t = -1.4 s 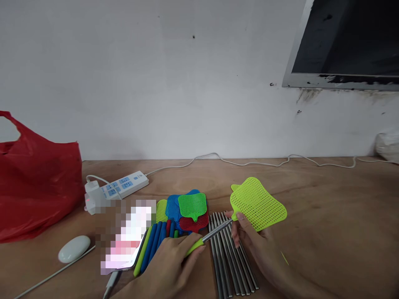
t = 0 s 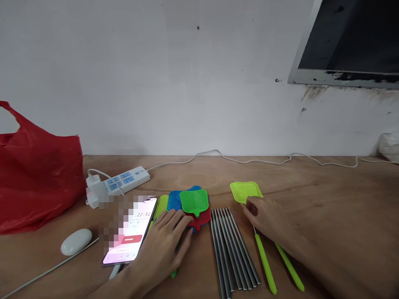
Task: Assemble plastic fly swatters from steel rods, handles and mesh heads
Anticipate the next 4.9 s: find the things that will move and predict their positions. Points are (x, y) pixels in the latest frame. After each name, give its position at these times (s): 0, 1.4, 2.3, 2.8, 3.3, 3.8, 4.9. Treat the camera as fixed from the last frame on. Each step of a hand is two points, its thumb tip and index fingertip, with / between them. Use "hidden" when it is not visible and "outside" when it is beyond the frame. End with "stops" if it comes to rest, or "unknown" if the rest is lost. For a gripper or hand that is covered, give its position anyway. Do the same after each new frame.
green plastic handle: (176, 252) (179, 253) (181, 254) (194, 251) (198, 253) (198, 256) (199, 253)
steel rod: (244, 244) (244, 243) (244, 243) (246, 245) (250, 247) (253, 220) (235, 226)
left hand: (188, 228)/(193, 228) (187, 240)/(176, 251) (180, 243)/(173, 258) (197, 248)/(191, 259) (200, 253)/(195, 259) (200, 255)/(196, 259) (206, 257)/(198, 259)
right hand: (245, 207)/(251, 217) (238, 223)/(245, 231) (239, 224)/(245, 232) (241, 226)/(246, 233) (244, 228)/(249, 234) (251, 200)/(253, 208) (234, 228)/(228, 228)

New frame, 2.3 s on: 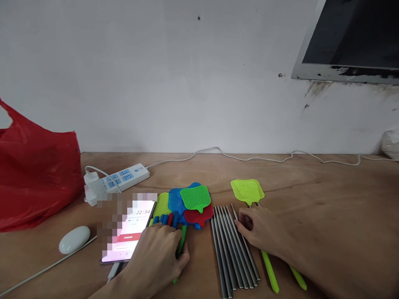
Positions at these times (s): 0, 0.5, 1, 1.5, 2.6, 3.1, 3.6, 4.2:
green plastic handle: (180, 252) (194, 250) (197, 252) (198, 254) (199, 251) (233, 261) (288, 269) (290, 270)
steel rod: (245, 241) (247, 243) (251, 245) (254, 218) (237, 224) (247, 215) (249, 218) (245, 225)
green mesh swatter head: (195, 197) (195, 197) (195, 197) (195, 197) (195, 197) (195, 197) (194, 209) (194, 217)
left hand: (180, 241)/(172, 256) (197, 246)/(191, 257) (200, 251)/(195, 256) (200, 253)/(196, 257) (206, 256)/(198, 257) (199, 240)/(204, 223) (196, 234)/(200, 215) (198, 236)/(194, 212)
right hand: (239, 221)/(246, 229) (242, 224)/(246, 231) (244, 225)/(249, 232) (252, 198)/(254, 206) (235, 226)/(229, 226) (245, 203)/(242, 216) (238, 203)/(242, 224) (235, 210)/(233, 237)

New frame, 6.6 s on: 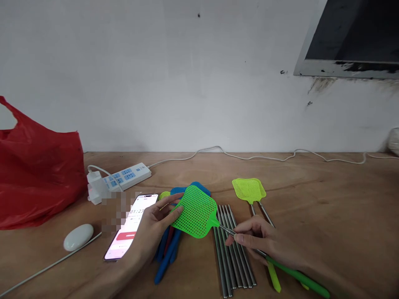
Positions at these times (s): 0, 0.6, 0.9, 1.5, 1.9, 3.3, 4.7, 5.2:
green plastic handle: (297, 276) (295, 281) (294, 280) (245, 272) (214, 248) (192, 255) (188, 255) (186, 246)
steel rod: (243, 241) (242, 246) (243, 246) (245, 222) (239, 216) (223, 231) (224, 225) (225, 220)
green mesh swatter head: (195, 212) (195, 215) (196, 214) (248, 177) (266, 185) (264, 198) (271, 187) (276, 191)
left hand: (183, 205)/(183, 195) (185, 209)/(185, 196) (183, 208)/(185, 194) (189, 212)/(195, 220) (194, 228)/(198, 233) (208, 251)/(202, 257) (204, 249)/(201, 255) (198, 245)/(202, 244)
right hand: (232, 236)/(224, 249) (230, 239)/(220, 251) (231, 239)/(223, 254) (243, 204)/(243, 211) (248, 199)/(245, 207) (237, 215)/(235, 223) (249, 201)/(247, 204) (264, 194)/(252, 198)

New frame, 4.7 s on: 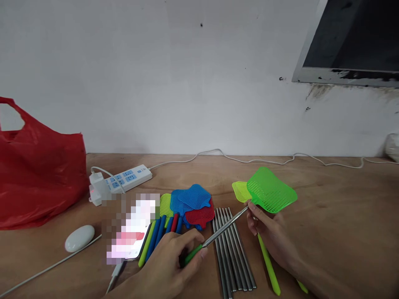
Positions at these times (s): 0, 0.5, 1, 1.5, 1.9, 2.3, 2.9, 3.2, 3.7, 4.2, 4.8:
green plastic handle: (189, 257) (187, 248) (185, 246) (185, 248) (187, 251) (189, 253) (188, 251) (193, 241) (195, 243) (244, 272) (295, 266)
steel rod: (224, 227) (226, 222) (226, 220) (224, 223) (221, 229) (221, 230) (220, 230) (227, 221) (228, 220) (251, 224) (270, 225)
green mesh swatter head: (271, 190) (276, 194) (275, 195) (272, 198) (265, 205) (264, 207) (261, 208) (268, 201) (268, 199) (259, 180) (246, 183)
left hand: (205, 251)/(202, 257) (199, 247)/(203, 246) (199, 243)/(204, 241) (198, 242)/(202, 243) (203, 246)/(205, 247) (205, 248)/(206, 251) (205, 244)/(204, 249) (202, 240)/(200, 246) (203, 242)/(202, 246) (200, 240)/(201, 251) (197, 244)/(206, 217)
right hand: (250, 204)/(247, 207) (264, 197)/(253, 201) (258, 198)/(259, 207) (255, 200)/(259, 211) (246, 212)/(246, 225) (245, 215)/(245, 234) (243, 215)/(244, 230) (249, 208)/(252, 221) (249, 207)/(247, 220) (249, 201)/(250, 212) (247, 198)/(260, 208)

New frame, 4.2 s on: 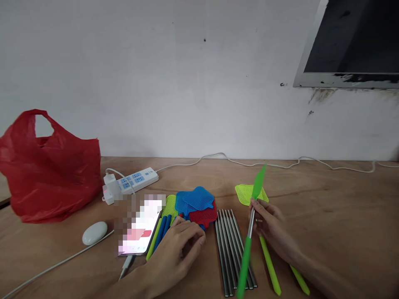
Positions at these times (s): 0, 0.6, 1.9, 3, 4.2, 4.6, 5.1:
green plastic handle: (244, 268) (296, 266) (298, 261) (298, 261) hidden hidden hidden
steel rod: (251, 223) (271, 226) (271, 220) stops
green mesh swatter head: (259, 182) (247, 185) (254, 193) stops
blue plastic handle: hidden hidden hidden hidden (179, 258) (191, 251) (188, 243)
left hand: (203, 237)/(204, 249) (200, 242)/(209, 217) (199, 244)/(208, 222) (200, 240)/(207, 225) (195, 226)/(183, 242) (201, 231)/(195, 247) (203, 234)/(198, 250)
right hand: (250, 201)/(251, 213) (249, 199)/(263, 210) (261, 206)/(261, 207) (248, 218)/(253, 224) (242, 232)/(248, 236) (243, 233)/(248, 238) (246, 231)/(251, 238)

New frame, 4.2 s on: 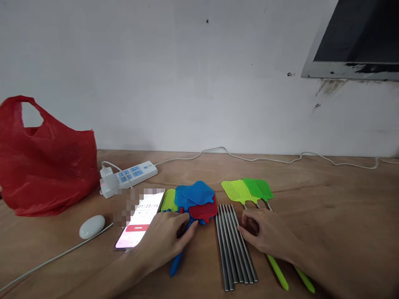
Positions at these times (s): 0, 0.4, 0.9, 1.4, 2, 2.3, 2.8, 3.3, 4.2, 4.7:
blue plastic handle: (179, 252) (191, 245) (187, 237) (190, 237) (190, 237) (190, 236) (189, 239) (191, 242) (230, 263) (285, 264)
steel rod: (244, 242) (246, 241) (250, 239) (257, 240) (246, 197) (238, 216) (237, 216) (235, 224) (248, 215) (261, 213)
left hand: (195, 221)/(182, 236) (201, 226)/(195, 242) (204, 228)/(198, 244) (204, 234)/(204, 239) (205, 233)/(204, 239) (204, 232)/(204, 237) (206, 236)/(205, 242) (208, 240)/(206, 247) (205, 229)/(210, 223) (207, 233)/(207, 208)
right hand: (242, 226)/(248, 231) (243, 227)/(249, 232) (246, 225)/(251, 232) (248, 223)/(254, 229) (261, 193)/(256, 197) (247, 203)/(240, 212) (246, 208)/(242, 213) (236, 224)/(242, 224) (249, 205)/(244, 215) (255, 195)/(254, 215)

